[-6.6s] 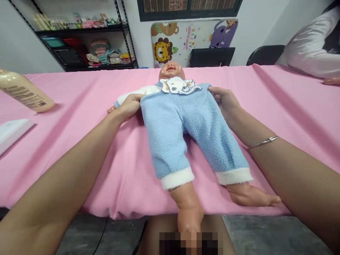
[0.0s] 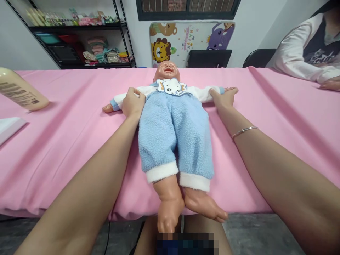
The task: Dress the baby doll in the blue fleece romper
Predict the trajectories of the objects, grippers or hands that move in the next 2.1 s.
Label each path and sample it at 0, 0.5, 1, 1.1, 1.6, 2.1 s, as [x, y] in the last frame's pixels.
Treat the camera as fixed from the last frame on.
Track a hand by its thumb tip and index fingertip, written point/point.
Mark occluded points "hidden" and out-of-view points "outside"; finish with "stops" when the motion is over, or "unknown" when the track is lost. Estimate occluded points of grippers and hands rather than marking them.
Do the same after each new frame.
blue fleece romper: [174, 129] [173, 127] [175, 130] [176, 127] [180, 129] [182, 130]
left hand: [140, 97]/[139, 95] [143, 98]/[141, 97] [146, 114]/[148, 102] [147, 115]/[147, 106] [152, 115]/[160, 108] [145, 111]/[150, 110]
right hand: [211, 92]/[226, 88] [215, 94]/[229, 88] [192, 105]/[204, 111] [197, 94]/[202, 100] unknown

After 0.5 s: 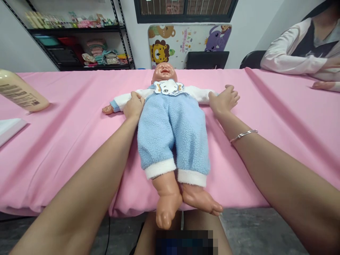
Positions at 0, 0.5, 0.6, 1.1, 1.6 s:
blue fleece romper: [172, 127] [174, 129] [174, 127] [178, 129] [181, 130]
left hand: [142, 99]/[141, 98] [145, 114]/[147, 103] [146, 115]/[147, 106] [152, 115]/[159, 108] [144, 112]/[149, 111]
right hand: [212, 95]/[226, 88] [190, 106]/[201, 111] [194, 94]/[200, 100] unknown

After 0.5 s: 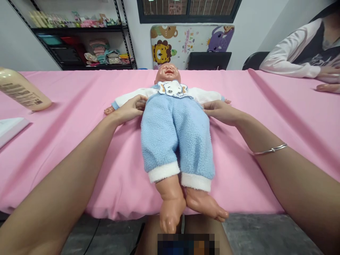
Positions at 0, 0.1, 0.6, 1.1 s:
blue fleece romper: [176, 130] [177, 128] [181, 130] [183, 131]
left hand: [147, 115]/[149, 103] [148, 116]/[149, 107] [154, 116]/[162, 109] [146, 112]/[151, 111]
right hand: [193, 107]/[204, 112] [198, 95]/[203, 102] unknown

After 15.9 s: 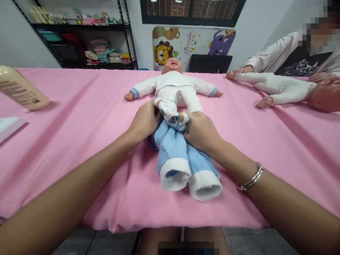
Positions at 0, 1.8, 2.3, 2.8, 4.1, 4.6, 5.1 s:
baby doll in white top with blue cuffs: [175, 96] [175, 96] [175, 96] [178, 82] [181, 102] [179, 104] [176, 103]
blue fleece romper: [180, 147] [175, 145] [167, 142] [170, 130] [174, 133] [162, 136] [168, 127]
right hand: [186, 127]/[180, 123] [171, 127]/[167, 111] [173, 118]/[168, 115] [189, 117]/[180, 107] [188, 111]/[175, 104] [170, 122]/[167, 115] [177, 103]/[173, 99]

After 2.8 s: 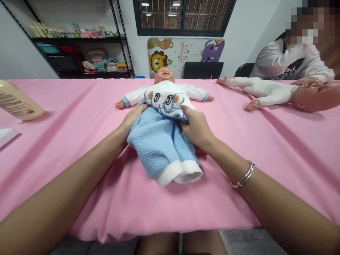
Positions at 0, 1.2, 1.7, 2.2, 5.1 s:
baby doll in white top with blue cuffs: [168, 90] [171, 108] [169, 110] [167, 110] [165, 105]
blue fleece romper: [162, 136] [167, 139] [154, 141] [161, 132] [179, 157]
left hand: [150, 106]/[153, 106] [154, 109]/[156, 112] [149, 102]/[145, 111] [160, 116]/[156, 112] [196, 126]/[194, 128]
right hand: [180, 123]/[170, 113] [178, 117]/[166, 111] [161, 128]/[158, 122] [169, 110]/[164, 106] [183, 98]/[192, 88]

